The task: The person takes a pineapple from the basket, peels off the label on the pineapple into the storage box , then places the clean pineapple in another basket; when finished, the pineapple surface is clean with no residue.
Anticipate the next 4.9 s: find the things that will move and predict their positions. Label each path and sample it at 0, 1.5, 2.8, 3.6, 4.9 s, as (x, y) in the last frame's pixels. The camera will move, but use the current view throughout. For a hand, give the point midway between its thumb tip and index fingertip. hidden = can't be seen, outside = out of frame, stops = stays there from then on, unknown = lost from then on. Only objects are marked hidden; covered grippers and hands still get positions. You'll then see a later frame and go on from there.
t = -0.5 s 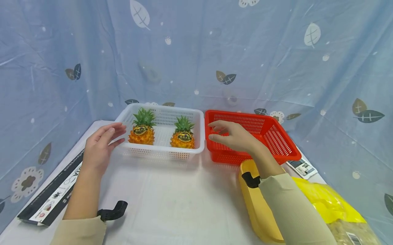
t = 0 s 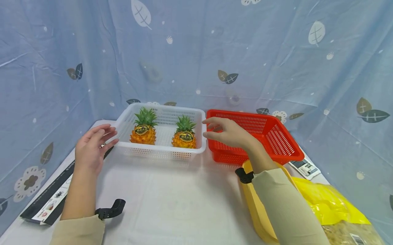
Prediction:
left hand: (107, 126) (109, 135) stops
right hand: (204, 130) (182, 127) (179, 138) stops

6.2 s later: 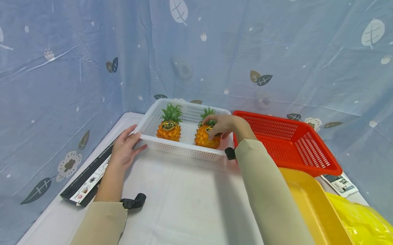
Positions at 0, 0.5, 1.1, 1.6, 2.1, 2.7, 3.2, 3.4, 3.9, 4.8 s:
small orange pineapple with green crown: (207, 132) (210, 130) (216, 127) (225, 132) (235, 142) (242, 163) (241, 180) (241, 188) (232, 213) (223, 202)
black and gold oval sticker label: (210, 130) (213, 127) (223, 123) (233, 129) (244, 143) (253, 165) (253, 184) (253, 192) (246, 215) (231, 201)
right hand: (206, 132) (210, 127) (219, 125) (228, 130) (238, 144) (246, 164) (244, 185) (243, 193) (235, 219) (225, 206)

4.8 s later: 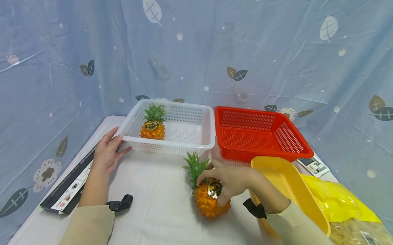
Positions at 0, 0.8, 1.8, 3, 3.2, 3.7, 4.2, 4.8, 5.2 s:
black and gold oval sticker label: (216, 190) (213, 181) (211, 179) (211, 179) (211, 179) (211, 179) (211, 180) stops
left hand: (119, 130) (119, 120) (197, 166) (198, 185) (198, 185) stops
right hand: (211, 196) (209, 187) (210, 185) (211, 182) (211, 183) (211, 182) (213, 180) stops

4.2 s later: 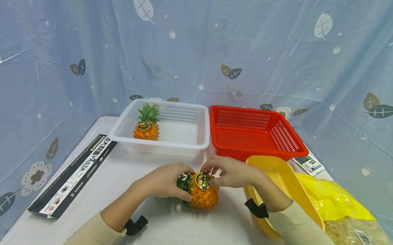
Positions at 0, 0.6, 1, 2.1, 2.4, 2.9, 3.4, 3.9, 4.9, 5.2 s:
black and gold oval sticker label: (204, 181) (206, 183) (205, 183) (204, 182) (203, 182) (203, 183) (203, 183) (203, 178) (216, 172) (225, 172)
right hand: (207, 180) (209, 179) (208, 178) (207, 176) (207, 175) (206, 176) (207, 177) (206, 174) (221, 167) (231, 167)

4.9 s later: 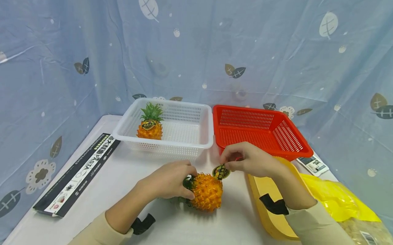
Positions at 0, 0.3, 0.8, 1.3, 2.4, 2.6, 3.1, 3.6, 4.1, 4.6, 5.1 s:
black and gold oval sticker label: (221, 172) (231, 171) (245, 175) (259, 174) (262, 179) (262, 180) (261, 180) (261, 181) stops
right hand: (226, 167) (236, 167) (248, 169) (261, 167) (264, 176) (264, 177) (262, 177) (263, 176) (262, 176) (261, 179) (249, 176)

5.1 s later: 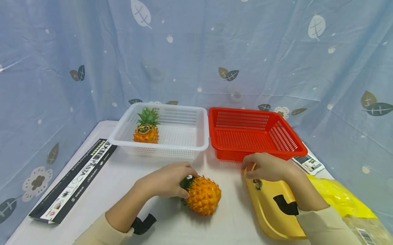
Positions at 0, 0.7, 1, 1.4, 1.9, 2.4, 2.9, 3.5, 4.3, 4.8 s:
small orange pineapple with green crown: (201, 195) (201, 194) (202, 194) (203, 194) (202, 193) (202, 192) (201, 194) (202, 194) (212, 195) (224, 189)
left hand: (194, 188) (194, 187) (196, 183) (195, 180) (193, 176) (194, 177) (193, 178) (191, 176) (176, 161) (162, 151)
right hand: (244, 177) (212, 186) (212, 188) (211, 189) (210, 193) (206, 193) (205, 197) (206, 198) (215, 200) (227, 195)

